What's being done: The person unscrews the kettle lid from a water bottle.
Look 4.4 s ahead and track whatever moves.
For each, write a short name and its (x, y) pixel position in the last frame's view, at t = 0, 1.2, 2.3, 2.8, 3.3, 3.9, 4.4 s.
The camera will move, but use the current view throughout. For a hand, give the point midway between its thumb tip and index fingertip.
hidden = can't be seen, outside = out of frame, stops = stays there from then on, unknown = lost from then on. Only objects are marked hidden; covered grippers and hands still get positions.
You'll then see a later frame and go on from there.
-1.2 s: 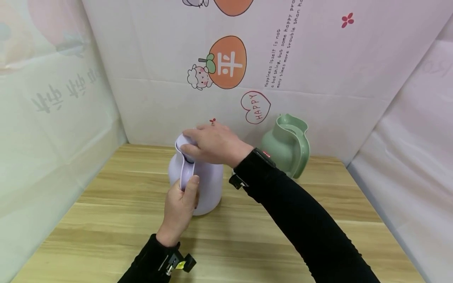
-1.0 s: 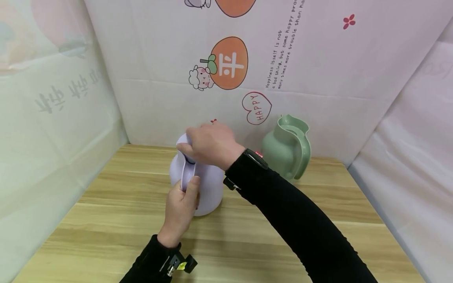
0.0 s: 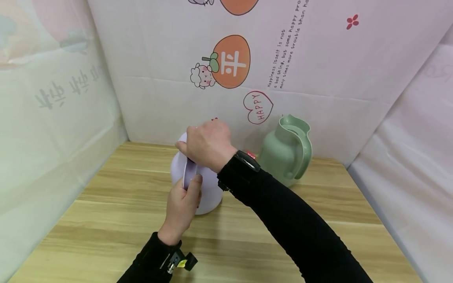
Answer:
right hand: (193, 146) (191, 143) (184, 141) (190, 146) (192, 144) (187, 142) (187, 144)

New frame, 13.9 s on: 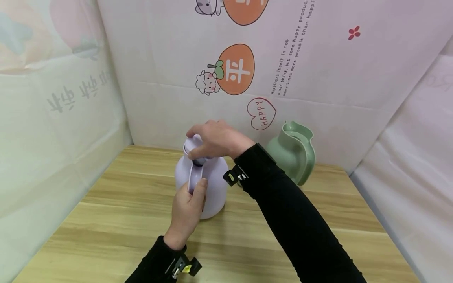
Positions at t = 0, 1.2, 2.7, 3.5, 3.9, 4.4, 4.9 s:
purple and white kettle lid: (197, 146) (197, 146) (197, 143) (201, 134) (207, 129) (217, 126) (231, 129)
right hand: (193, 146) (195, 144) (197, 142) (202, 126) (209, 120) (225, 115) (240, 119)

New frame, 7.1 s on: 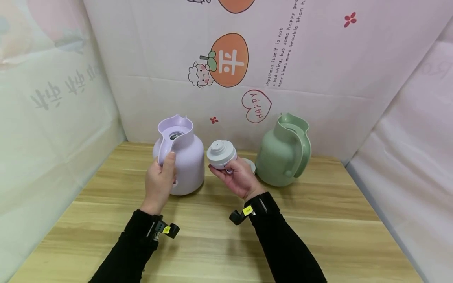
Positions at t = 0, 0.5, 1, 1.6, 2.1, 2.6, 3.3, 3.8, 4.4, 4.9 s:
purple kettle: (179, 157) (177, 155) (176, 153) (175, 151) (174, 150) stops
purple and white kettle lid: (222, 155) (220, 156) (217, 160) (217, 165) stops
left hand: (177, 163) (175, 159) (174, 156) (173, 153) (172, 151) (172, 150) stops
right hand: (226, 157) (224, 160) (220, 168) (219, 173) (218, 176) (218, 179) stops

